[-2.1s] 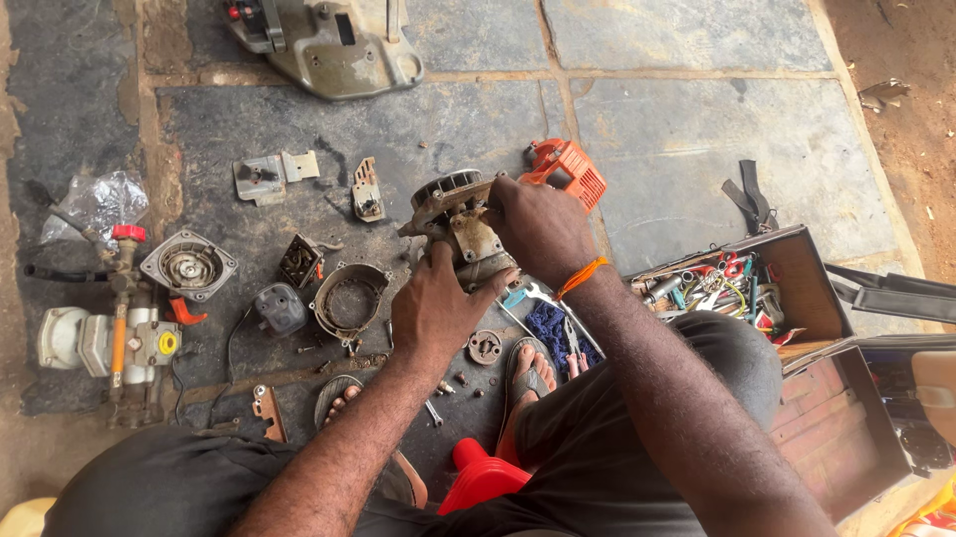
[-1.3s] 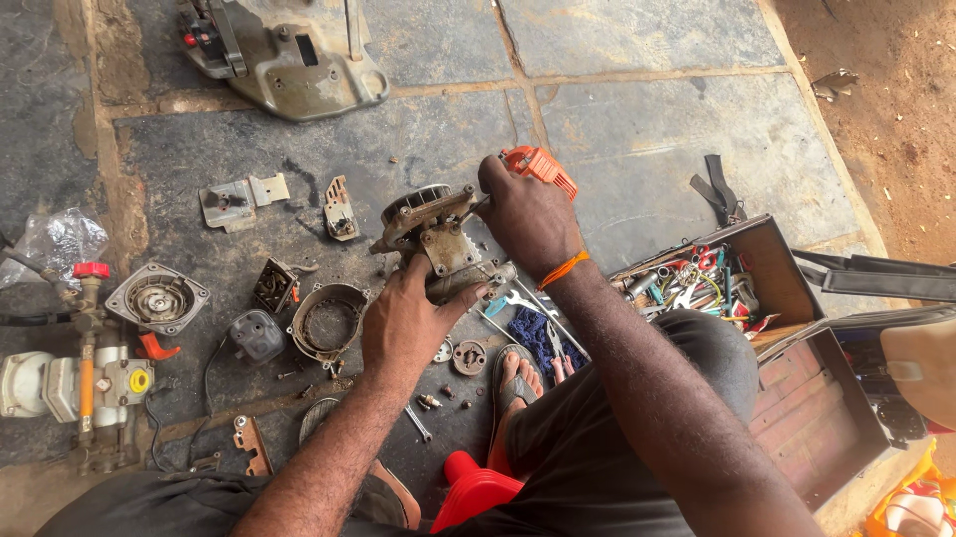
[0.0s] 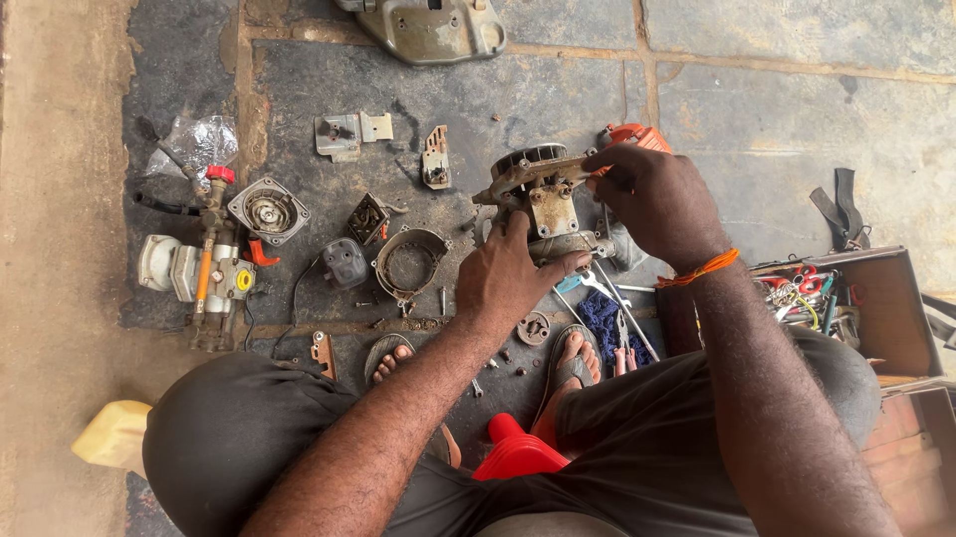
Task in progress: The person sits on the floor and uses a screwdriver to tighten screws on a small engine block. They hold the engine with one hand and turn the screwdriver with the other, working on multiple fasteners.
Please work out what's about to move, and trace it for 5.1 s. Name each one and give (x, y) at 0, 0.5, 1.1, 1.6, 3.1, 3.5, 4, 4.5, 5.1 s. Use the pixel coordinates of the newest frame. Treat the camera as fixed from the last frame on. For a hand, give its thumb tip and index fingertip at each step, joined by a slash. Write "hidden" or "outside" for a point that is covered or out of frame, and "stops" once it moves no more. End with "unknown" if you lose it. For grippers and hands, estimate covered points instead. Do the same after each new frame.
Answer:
small metal engine block: (548, 206) (549, 204) (551, 203) (542, 209) (521, 216) (522, 216) (537, 210) (546, 207) (546, 206)
metal hex key: (583, 176) (578, 173) (576, 178) (569, 181) (541, 203) (537, 206) (568, 186) (587, 172) (590, 188)
left hand: (584, 261)/(517, 218) (589, 262)/(522, 223) (589, 262)/(520, 215) (583, 266)/(517, 230) (554, 273)/(490, 236) (556, 275)/(493, 240) (569, 268)/(506, 230) (584, 266)/(519, 227) (582, 266)/(517, 231)
right hand: (593, 183)/(594, 169) (583, 169)/(581, 170) (585, 166)/(581, 169) (563, 169)/(562, 171) (545, 159)/(534, 174) (539, 155)/(530, 169) (552, 164)/(546, 179) (559, 168)/(567, 178) (557, 199)/(584, 182)

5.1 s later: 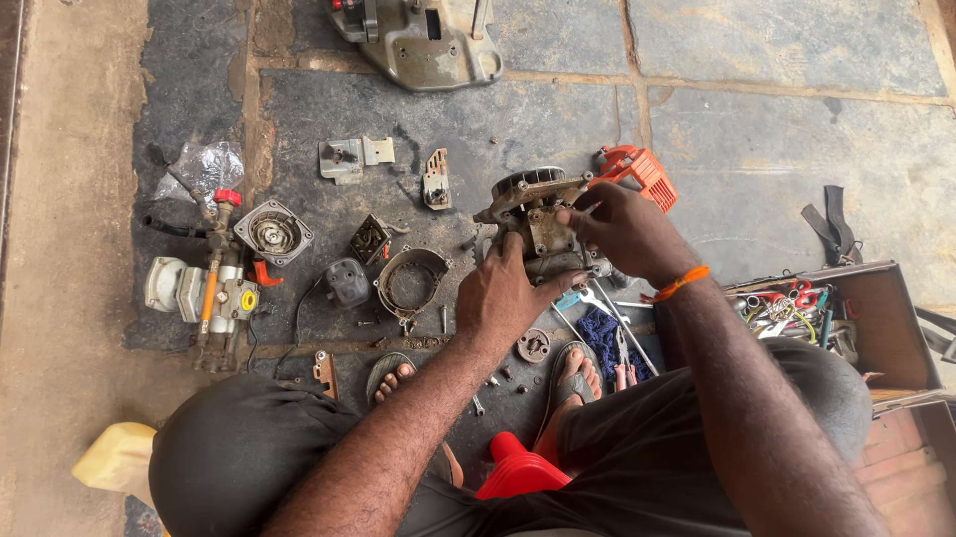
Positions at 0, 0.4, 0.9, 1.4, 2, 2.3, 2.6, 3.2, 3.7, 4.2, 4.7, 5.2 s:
metal hex key: (586, 207) (580, 215) (590, 192) (603, 179) (573, 208) hidden hidden hidden hidden hidden hidden hidden
right hand: (554, 217)/(580, 202) (579, 243)/(574, 158) (595, 202)/(588, 165) (605, 189)/(599, 171) (554, 208)/(581, 213) (553, 206)/(574, 206) (563, 216)/(568, 198) (556, 208)/(581, 211) (563, 209)/(584, 215) (570, 215)/(563, 194) (558, 210)/(581, 219) (566, 215)/(565, 198)

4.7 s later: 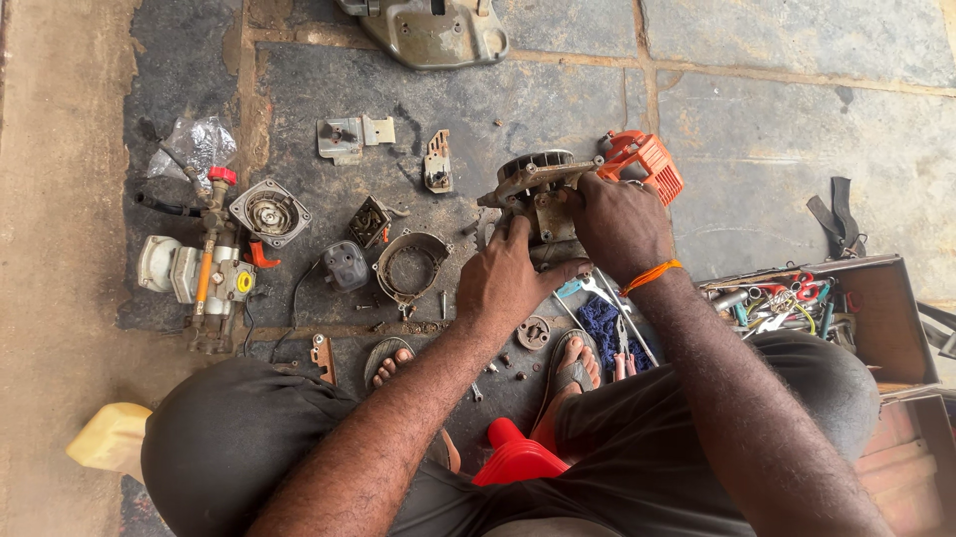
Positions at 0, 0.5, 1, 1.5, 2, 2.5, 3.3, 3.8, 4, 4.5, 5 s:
right hand: (564, 197)/(587, 207) (572, 202)/(571, 185) (559, 195)/(587, 199) (564, 193)/(583, 195) (584, 184)/(606, 182) (605, 195)/(594, 194) (581, 195)/(597, 197) (582, 192)/(597, 191) (579, 194)/(588, 187) (596, 191)/(609, 186) (585, 195)/(599, 194)

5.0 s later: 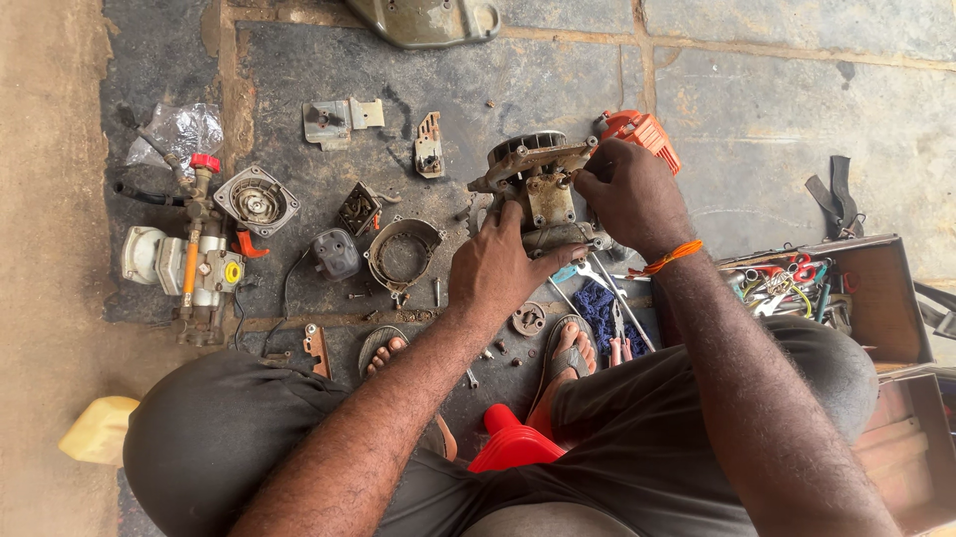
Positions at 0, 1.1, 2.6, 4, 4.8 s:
metal hex key: (574, 176) (569, 178) (580, 170) (550, 195) (560, 189)
right hand: (580, 178)/(593, 176) (568, 187)/(572, 168) (593, 176)/(588, 170) (568, 178)/(568, 172) (540, 202)/(591, 167)

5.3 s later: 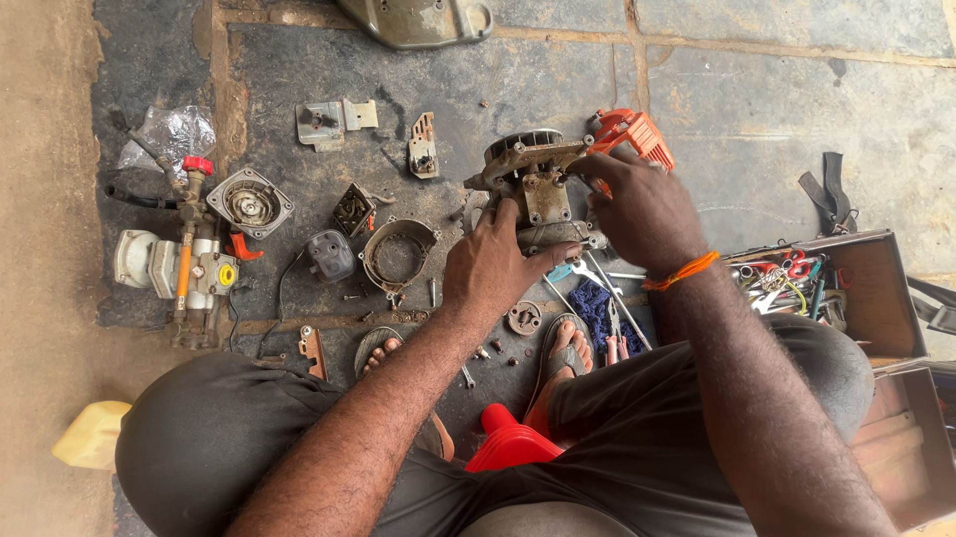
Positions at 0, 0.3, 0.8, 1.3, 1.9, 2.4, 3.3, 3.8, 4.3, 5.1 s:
metal hex key: (565, 176) (576, 168) (569, 166) (580, 154) (589, 157) (562, 158) (566, 152) (554, 167) (545, 188) (550, 197)
right hand: (588, 196)/(578, 171) (592, 159)/(594, 142) (574, 167)/(571, 152) (596, 156)/(593, 144) (605, 153)/(596, 140) (587, 169)/(589, 160) (581, 165)/(579, 150) (575, 171)/(569, 157) (565, 180)/(561, 169) (575, 177)/(567, 171)

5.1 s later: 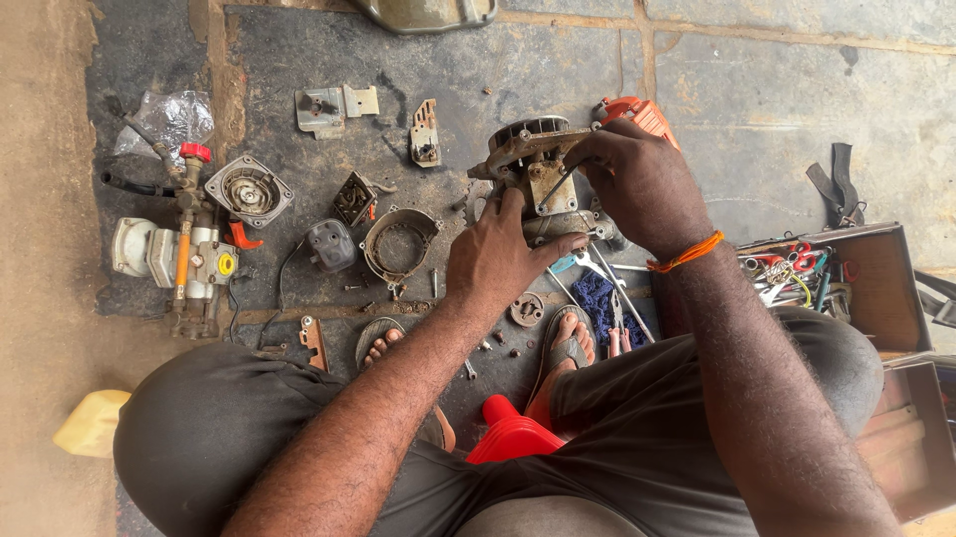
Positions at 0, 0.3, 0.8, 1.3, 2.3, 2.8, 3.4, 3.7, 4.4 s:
metal hex key: (556, 186) (550, 190) (571, 167) (581, 149) (594, 132) (579, 127) (553, 146) (546, 158) (552, 146)
right hand: (582, 166)/(573, 160) (563, 172)/(579, 158) (571, 184)/(585, 161) (589, 150)/(610, 130) (613, 132)/(604, 119) (600, 143)/(595, 136) (581, 160)/(578, 145) stops

